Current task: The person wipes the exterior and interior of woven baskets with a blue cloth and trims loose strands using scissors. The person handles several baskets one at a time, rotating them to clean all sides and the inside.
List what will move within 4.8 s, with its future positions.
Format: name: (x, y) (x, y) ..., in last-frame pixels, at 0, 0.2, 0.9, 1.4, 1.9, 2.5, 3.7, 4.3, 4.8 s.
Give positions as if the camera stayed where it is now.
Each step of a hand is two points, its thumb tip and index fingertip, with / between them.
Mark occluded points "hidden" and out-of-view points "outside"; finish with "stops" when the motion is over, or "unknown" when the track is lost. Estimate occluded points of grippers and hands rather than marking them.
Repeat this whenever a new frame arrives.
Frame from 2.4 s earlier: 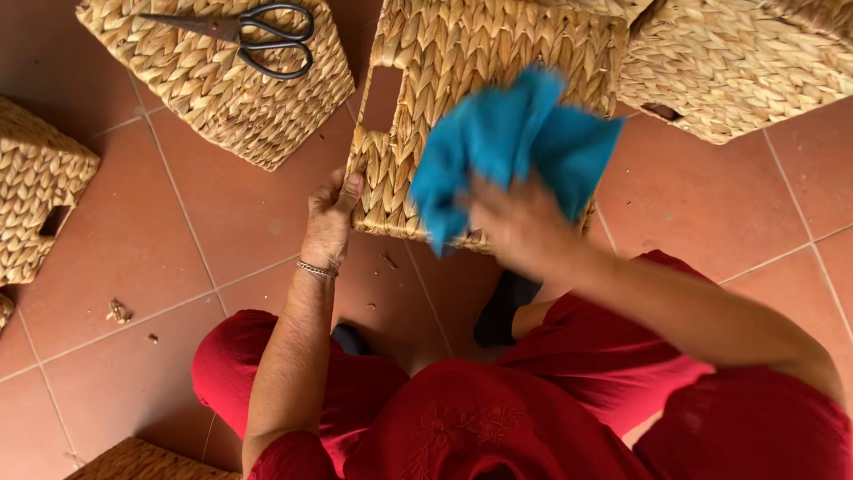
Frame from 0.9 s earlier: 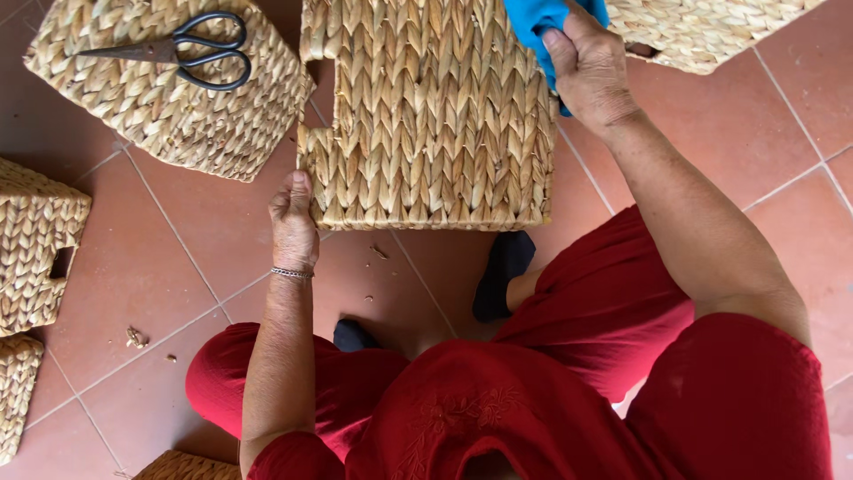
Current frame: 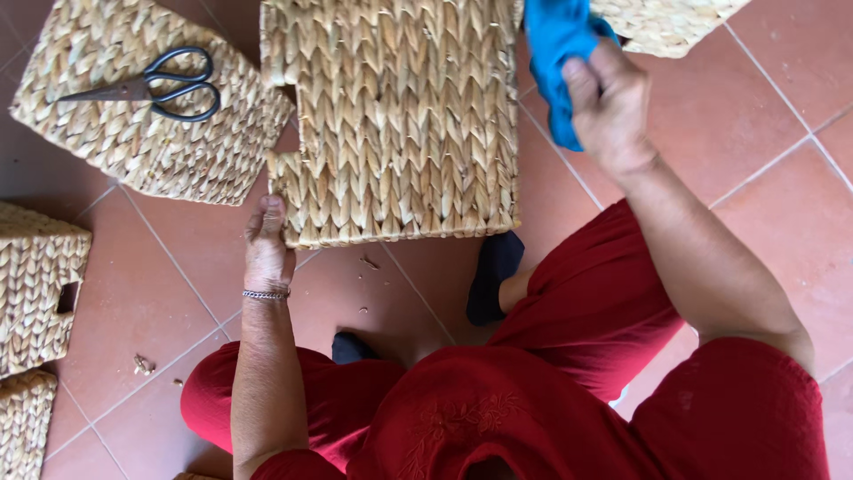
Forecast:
woven basket with handle slots: (397, 113) (389, 115) (421, 113) (469, 106) (456, 110) (469, 106) (412, 99) (502, 85) (459, 103)
blue cloth: (562, 60) (489, 58) outside (471, 202) (509, 39) (534, 154) (560, 97) (526, 100) (590, 95)
left hand: (273, 201)/(283, 193) (269, 202)/(277, 193) (299, 172)/(309, 188) (357, 185)/(391, 182) (364, 194)/(386, 186) (349, 193)/(376, 182) (325, 197)/(332, 180) (357, 189)/(355, 190) (347, 191)/(354, 197)
right hand: (565, 63)/(561, 50) (486, 129)/(478, 100) (449, 40)/(437, 12) (460, 248)/(421, 236) (507, 89)/(481, 64) (544, 206)/(520, 190) (538, 97)/(547, 81) (505, 194)/(510, 135) (569, 91)/(586, 69)

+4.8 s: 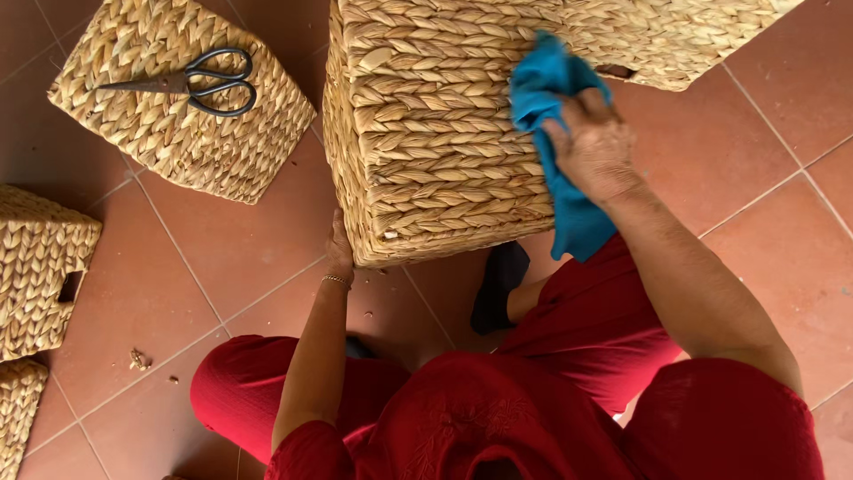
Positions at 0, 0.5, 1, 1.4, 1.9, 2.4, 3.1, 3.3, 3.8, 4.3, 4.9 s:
woven basket with handle slots: (446, 127) (412, 140) (430, 123) (454, 99) (321, 88) (288, 155) (424, 103) (411, 116) (425, 135) (413, 134) (413, 133)
blue cloth: (560, 127) (556, 176) (566, 109) (375, 181) (435, 4) (240, 128) (326, 188) (411, 128) (656, 64) (527, 123) (519, 112)
left hand: (338, 208)/(346, 214) (332, 207)/(298, 175) (381, 215)/(336, 181) (399, 221)/(376, 191) (295, 199)/(236, 167) (221, 213)/(168, 204) (359, 219)/(336, 190) (354, 215)/(317, 174) (365, 210)/(325, 170) (355, 202)/(328, 168) (341, 203)/(328, 173)
right hand: (541, 122)/(556, 103) (553, 115)/(550, 112) (555, 72)/(562, 66) (394, 212)/(364, 195) (422, 40)/(421, 7) (270, 142)/(232, 126) (327, 209)/(300, 187) (446, 145)/(421, 129) (687, 37)/(711, 16) (503, 176)/(514, 141) (525, 162)/(506, 136)

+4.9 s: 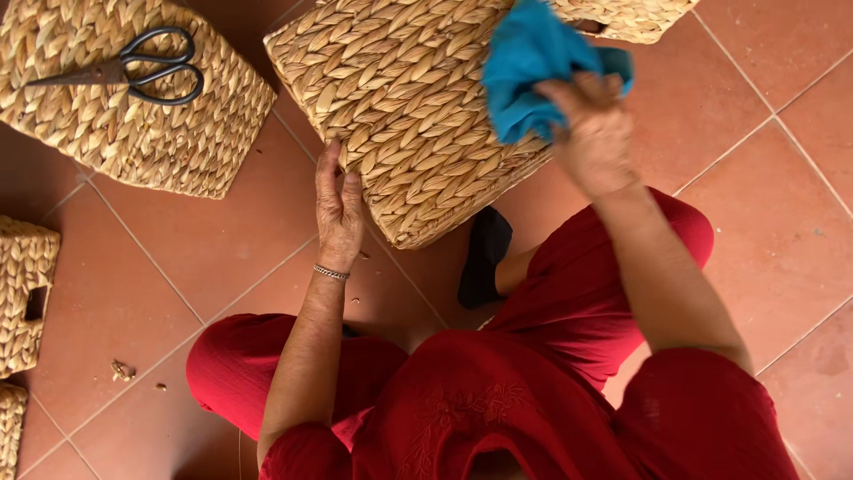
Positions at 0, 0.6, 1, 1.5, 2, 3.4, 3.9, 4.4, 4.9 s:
woven basket with handle slots: (426, 96) (434, 105) (306, 113) (298, 134) (377, 51) (392, 74) (434, 105) (421, 83) (398, 63)
blue cloth: (540, 69) (589, 54) (445, 15) (358, 119) outside outside outside (602, 18) outside
left hand: (354, 175)/(337, 143) (488, 190)/(483, 175) (394, 186)/(383, 178) (301, 212)/(277, 198) (317, 142)/(272, 128) (338, 158)/(254, 120) (324, 198)/(276, 158) (388, 210)/(326, 145) (355, 171)/(306, 149)
right hand: (543, 123)/(528, 95) (584, 84)/(612, 46) (454, 66)/(469, 18) (366, 176)/(354, 150) (489, 0)/outside outside outside outside/(601, 2) (558, 0)/outside

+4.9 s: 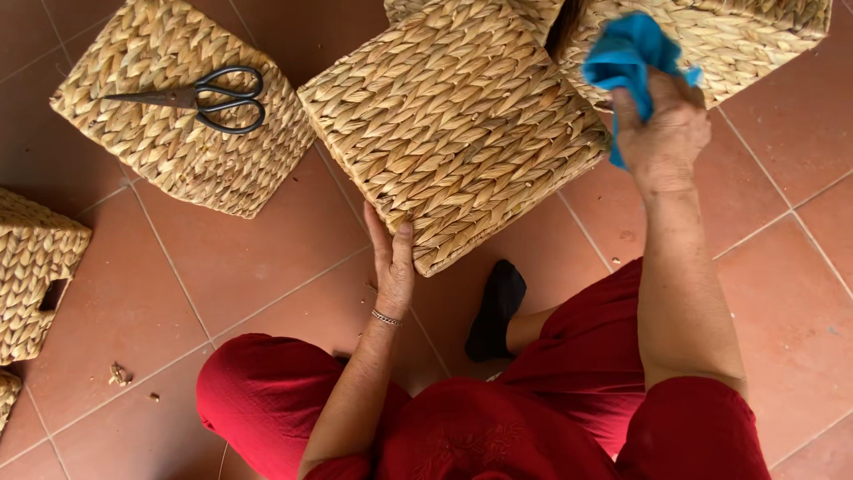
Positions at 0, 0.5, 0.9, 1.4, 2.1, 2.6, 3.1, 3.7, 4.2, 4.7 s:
woven basket with handle slots: (453, 133) (427, 119) (434, 128) (429, 132) (427, 134) (431, 123) (427, 144) (432, 147) (421, 182) (472, 143)
blue cloth: (633, 67) (383, 168) (443, 92) (495, 22) (470, 21) (344, 180) (438, 153) (601, 109) (564, 158) (460, 228)
left hand: (404, 224)/(360, 199) (378, 230)/(352, 209) (386, 227)/(350, 204) (392, 232)/(350, 202) (386, 232)/(348, 201) (384, 232)/(363, 200) (375, 237)/(343, 206) (380, 239)/(350, 212) (345, 288)/(333, 255) (371, 254)/(379, 240)
right hand: (605, 94)/(624, 80) (422, 204)/(403, 177) (446, 144)/(443, 112) (492, 57)/(498, 51) (477, 60)/(476, 41) (396, 194)/(363, 175) (474, 204)/(451, 176) (591, 113)/(598, 95) (565, 171)/(561, 163) (492, 286)/(478, 250)

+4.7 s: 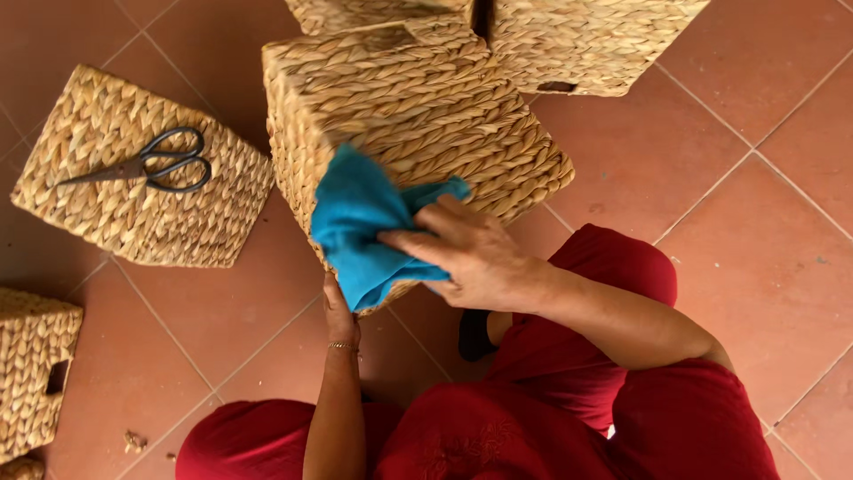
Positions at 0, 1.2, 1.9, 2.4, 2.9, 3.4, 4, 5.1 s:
woven basket with handle slots: (407, 153) (348, 201) (338, 206) (348, 199) (363, 193) (366, 185) (373, 210) (391, 224)
blue cloth: (371, 227) (388, 107) (336, 92) (226, 240) (388, 80) (370, 136) (466, 137) (528, 168)
left hand: (330, 272)/(340, 259) (309, 284)/(286, 268) (304, 282)/(255, 264) (311, 280)/(270, 263) (324, 275)/(280, 254) (327, 275)/(288, 250) (314, 279)/(277, 257) (316, 344)/(290, 288)
right hand: (415, 274)/(388, 242) (402, 152)/(394, 96) (353, 119)/(335, 91) (264, 249)/(210, 238) (397, 123)/(389, 95) (416, 153)/(380, 135) (453, 156)/(467, 124) (512, 200)/(523, 175)

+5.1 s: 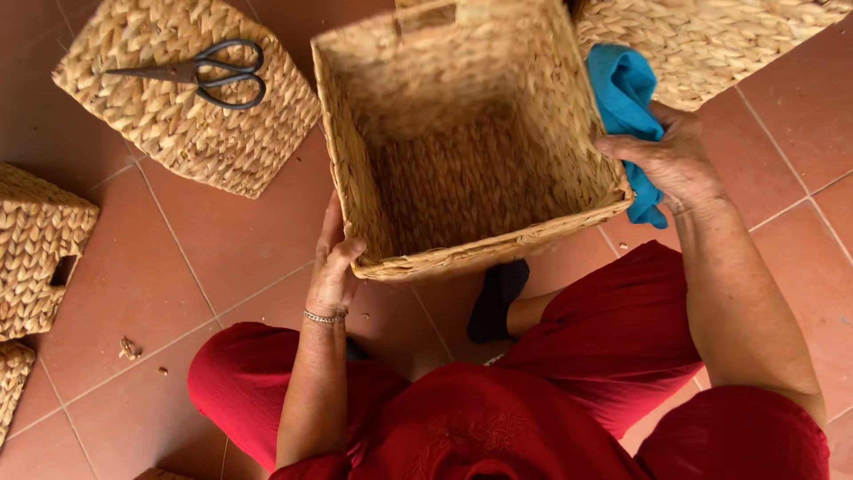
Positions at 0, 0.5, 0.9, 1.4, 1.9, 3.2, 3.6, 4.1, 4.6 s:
woven basket with handle slots: (464, 140) (458, 132) (454, 127) (437, 117) (443, 127) (404, 185) (392, 204) (406, 198) (413, 178)
blue cloth: (626, 113) (606, 128) (589, 136) (567, 146) (529, 45) (484, 232) (475, 240) stops
left hand: (363, 245)/(338, 186) (379, 223)/(344, 179) (377, 215)/(340, 165) (367, 191)/(327, 156) (365, 193)/(329, 162) (332, 260)/(309, 249) (357, 318)/(356, 307) (362, 299)/(360, 301) (354, 297)/(355, 292)

